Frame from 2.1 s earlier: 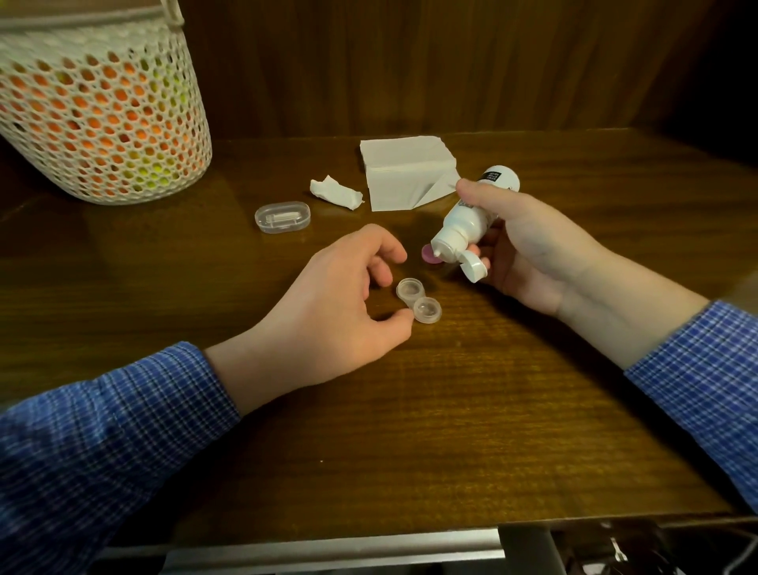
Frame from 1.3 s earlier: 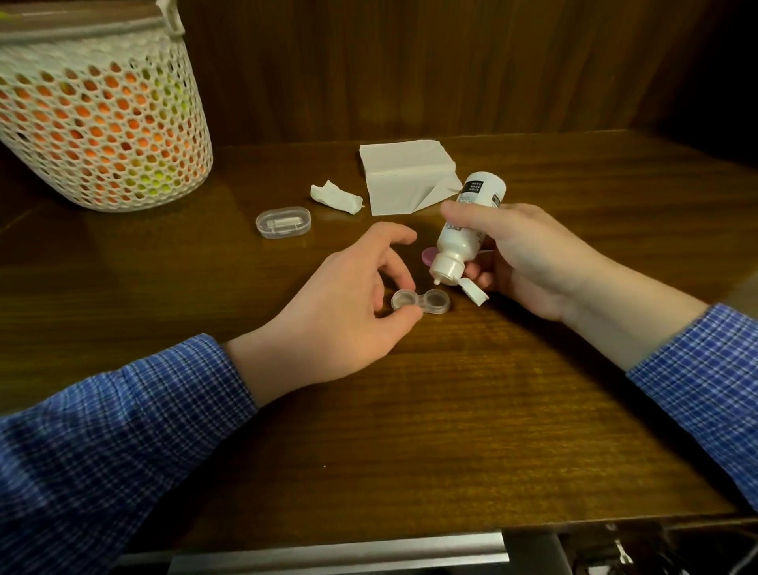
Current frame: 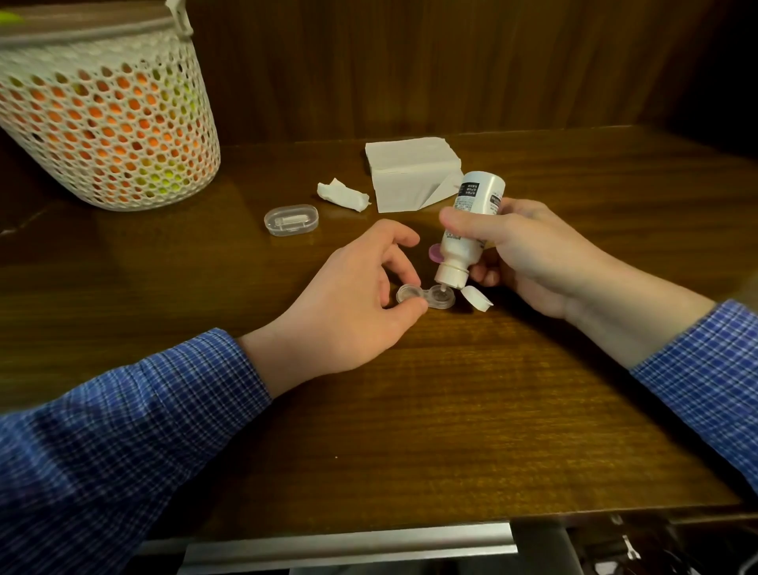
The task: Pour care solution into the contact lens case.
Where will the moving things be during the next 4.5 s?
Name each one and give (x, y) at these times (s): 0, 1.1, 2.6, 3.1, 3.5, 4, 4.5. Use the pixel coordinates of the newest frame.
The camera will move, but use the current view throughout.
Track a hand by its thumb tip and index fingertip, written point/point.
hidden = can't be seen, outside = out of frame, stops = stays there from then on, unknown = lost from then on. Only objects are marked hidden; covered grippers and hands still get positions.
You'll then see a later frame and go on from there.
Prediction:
right hand: (436, 210)/(441, 210) (438, 210)/(444, 213) (439, 208)/(446, 214) (441, 207)/(449, 212) (440, 209)/(449, 211) (456, 192)/(461, 210) (439, 209)/(447, 218)

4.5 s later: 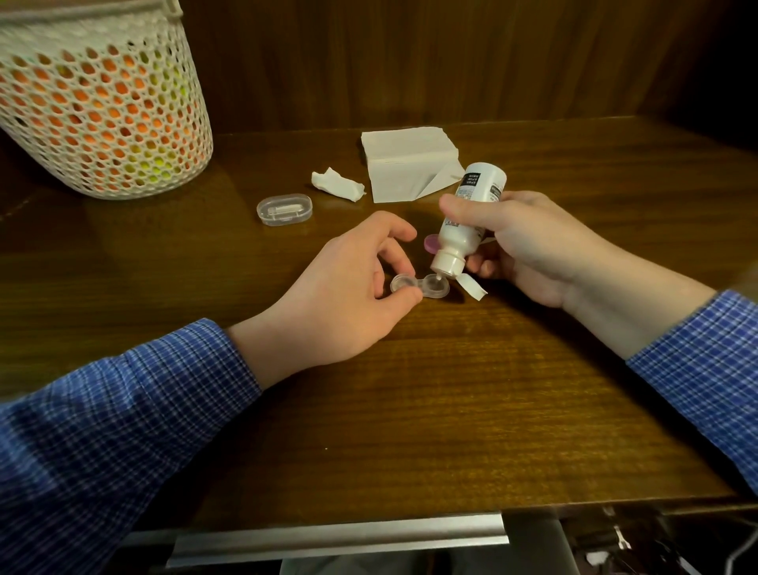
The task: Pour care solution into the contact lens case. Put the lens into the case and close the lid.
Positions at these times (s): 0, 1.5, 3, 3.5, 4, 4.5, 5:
white care solution bottle: (467, 218) (461, 204) (465, 169) (437, 188) (425, 194) (515, 146) (659, 179)
left hand: (420, 289)/(418, 225) (410, 302)/(411, 224) (427, 228)/(376, 158) (345, 167)/(364, 148) (386, 204)/(383, 134) (492, 138)/(521, 45) (657, 194)/(695, 117)
right hand: (435, 198)/(443, 208) (432, 182)/(435, 200) (473, 139)/(455, 155) (442, 165)/(423, 175) (423, 183)/(423, 194) (522, 142)/(504, 124) (640, 189)/(684, 155)

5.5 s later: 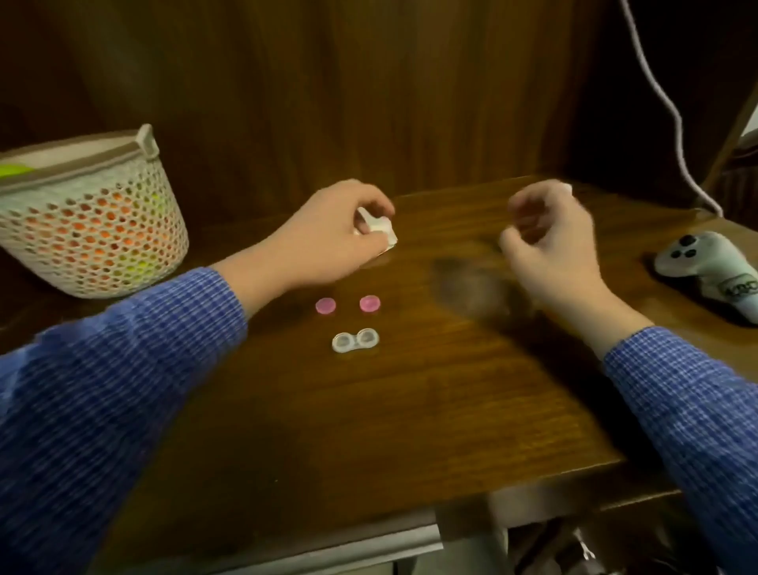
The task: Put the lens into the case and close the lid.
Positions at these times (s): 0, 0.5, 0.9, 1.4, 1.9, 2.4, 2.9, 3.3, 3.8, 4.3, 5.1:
pink lens case cap: (370, 303) (370, 303) (373, 304) (371, 308) (356, 335) stops
left hand: (384, 233)/(397, 209) (348, 347)/(349, 306) (354, 351)/(353, 295) (351, 349)/(345, 291) (350, 348)/(345, 295) (350, 346)/(346, 301) (349, 347)/(346, 303) (349, 347)/(345, 303) (349, 346)/(345, 304) stops
right hand: (505, 225)/(513, 200) (359, 307)/(349, 281) (370, 312)/(355, 303) (372, 314)/(369, 304) (357, 341)/(356, 334) (358, 344)/(356, 335) (364, 346)/(356, 336) (357, 349)/(353, 337) (356, 350)/(354, 340) (353, 350)/(353, 339) (347, 350)/(349, 342)

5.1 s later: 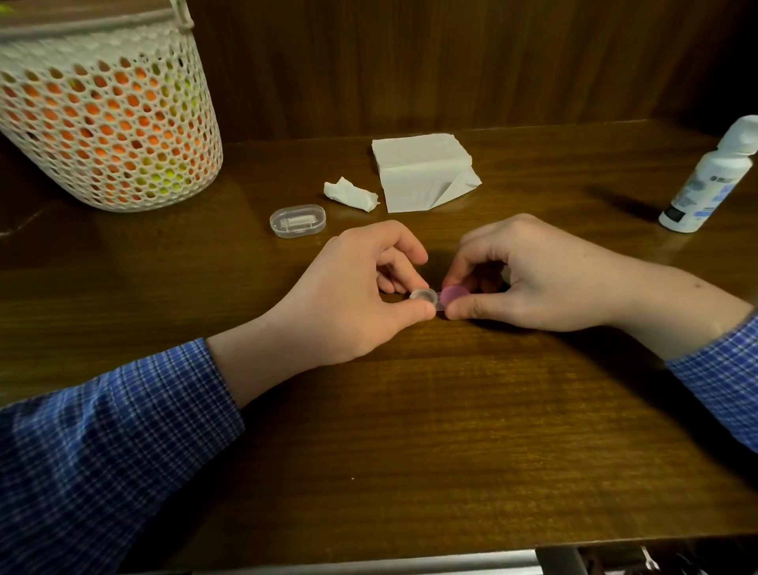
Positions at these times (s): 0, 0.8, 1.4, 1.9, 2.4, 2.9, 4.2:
translucent two-well contact lens case: (437, 301) (438, 302) (438, 300) (438, 301) (435, 299) (428, 294) (391, 294)
pink lens case cap: (454, 296) (454, 297) (454, 295) (454, 298) (450, 293) (422, 280) (375, 296)
pink lens case cap: hidden hidden hidden hidden hidden (400, 257) (432, 250)
left hand: (437, 305)/(433, 258) (436, 308)/(431, 260) (437, 308)/(430, 261) (434, 308)/(431, 261) (437, 312)/(433, 254) (407, 311)/(428, 252) (391, 307)/(393, 295)
right hand: (444, 312)/(436, 301) (443, 311)/(440, 302) (441, 309)/(444, 301) (444, 310)/(437, 298) (439, 297)/(426, 287) (447, 280)/(422, 252) (427, 258)/(414, 250)

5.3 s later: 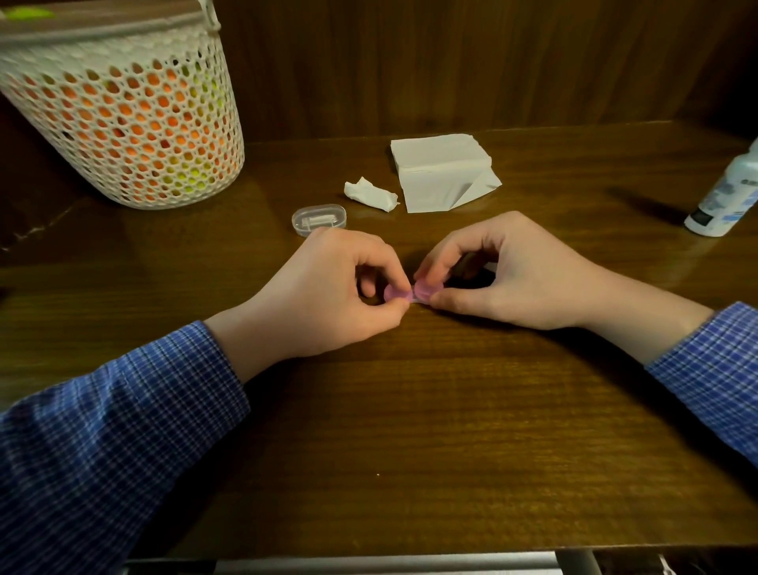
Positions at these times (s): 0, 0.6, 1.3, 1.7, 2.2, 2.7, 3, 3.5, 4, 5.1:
clear oval hinged plastic box: (319, 219) (319, 219) (319, 219) (319, 219) (319, 219) (319, 219) (319, 219) (319, 219) (320, 220) (397, 240)
left hand: (405, 303)/(415, 293) (406, 305)/(417, 294) (406, 305)/(416, 293) (404, 302)/(416, 290) (407, 301)/(420, 289) (407, 297)/(419, 287) (407, 296)/(419, 286) (409, 296)/(413, 277) (326, 237)/(333, 204) (392, 250)/(394, 223)
right hand: (428, 299)/(422, 289) (427, 302)/(426, 293) (424, 303)/(423, 294) (425, 305)/(428, 303) (427, 306)/(428, 303) (409, 300)/(421, 300) (420, 301)/(423, 300) (417, 302)/(419, 296) (408, 219)/(406, 224) (399, 244)/(395, 237)

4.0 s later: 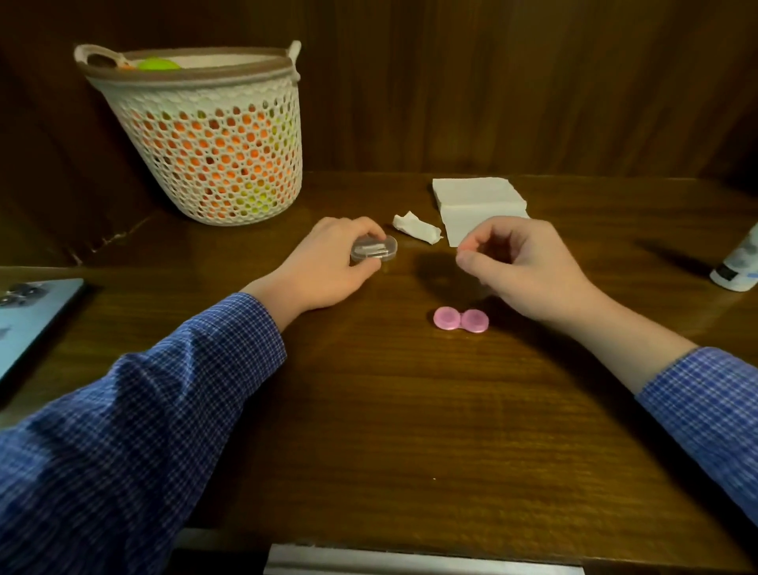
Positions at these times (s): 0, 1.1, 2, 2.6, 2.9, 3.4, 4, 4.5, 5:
translucent two-well contact lens case: (461, 322) (461, 322) (461, 322) (461, 322) (461, 322) (455, 278) (448, 286) (454, 284) (442, 280)
pink lens case cap: (447, 317) (447, 317) (447, 317) (447, 317) (448, 318) (442, 273) (436, 282) (440, 280) (429, 275)
pink lens case cap: (475, 320) (475, 320) (475, 320) (475, 320) (476, 320) (470, 276) (460, 286) (468, 283) (456, 278)
clear oval hinged plastic box: (373, 248) (452, 272) (455, 258) (439, 256) (422, 261) (440, 278) (447, 282) (455, 279) (443, 274)
left hand: (377, 263)/(385, 234) (446, 281)/(446, 257) (443, 273)/(443, 236) (427, 280)/(422, 224) (417, 284)/(410, 232) (431, 306)/(426, 247) (445, 303)/(440, 248) (444, 293)/(455, 264) (443, 284)/(445, 262)
right hand: (457, 254)/(456, 258) (454, 276)/(449, 270) (459, 256)/(458, 252) (486, 227)/(486, 228) (469, 331)/(467, 310) (471, 282)/(461, 271) (464, 284)/(452, 283) (466, 266)/(452, 266) (454, 284)/(452, 261)

